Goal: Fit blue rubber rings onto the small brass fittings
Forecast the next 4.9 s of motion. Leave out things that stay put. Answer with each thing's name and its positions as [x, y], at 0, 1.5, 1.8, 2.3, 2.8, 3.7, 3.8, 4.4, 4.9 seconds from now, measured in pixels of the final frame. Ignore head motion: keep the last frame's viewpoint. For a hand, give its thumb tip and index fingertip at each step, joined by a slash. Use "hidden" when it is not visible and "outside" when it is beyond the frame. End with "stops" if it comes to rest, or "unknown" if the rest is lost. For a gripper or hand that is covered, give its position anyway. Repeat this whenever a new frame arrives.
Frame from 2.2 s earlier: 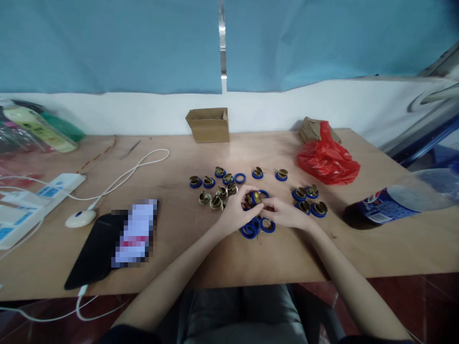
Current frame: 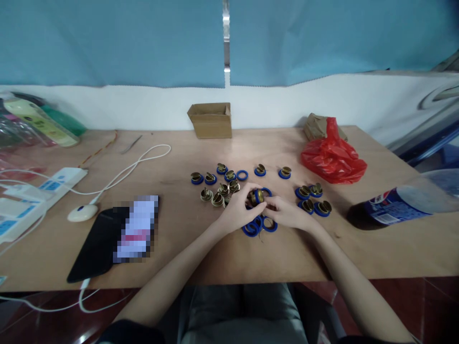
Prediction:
left hand: [264, 204]/[264, 189] [264, 204]/[263, 189] [264, 204]/[263, 189] [263, 203]/[263, 189] [264, 204]/[263, 190] [265, 199]/[257, 184] [264, 198]/[254, 183] [264, 202]/[259, 187] [265, 203]/[262, 188]
right hand: [263, 209]/[269, 214] [262, 209]/[268, 214] [263, 209]/[269, 214] [263, 209]/[269, 214] [262, 209]/[269, 215] [260, 195]/[270, 204] [263, 190]/[270, 201] [267, 189]/[266, 194] [266, 189]/[266, 194]

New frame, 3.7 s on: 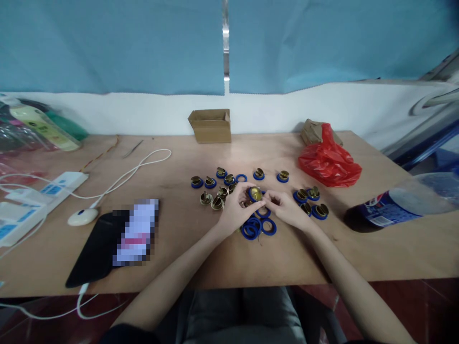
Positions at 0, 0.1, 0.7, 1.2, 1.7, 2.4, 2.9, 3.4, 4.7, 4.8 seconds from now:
right hand: [259, 198]/[269, 207] [261, 193]/[269, 204] [265, 192]/[264, 197] [264, 192]/[264, 197] [260, 196]/[261, 199] [265, 192]/[265, 197] [264, 193]/[265, 198] [267, 191]/[267, 196] [259, 197]/[263, 200] [259, 196]/[262, 200]

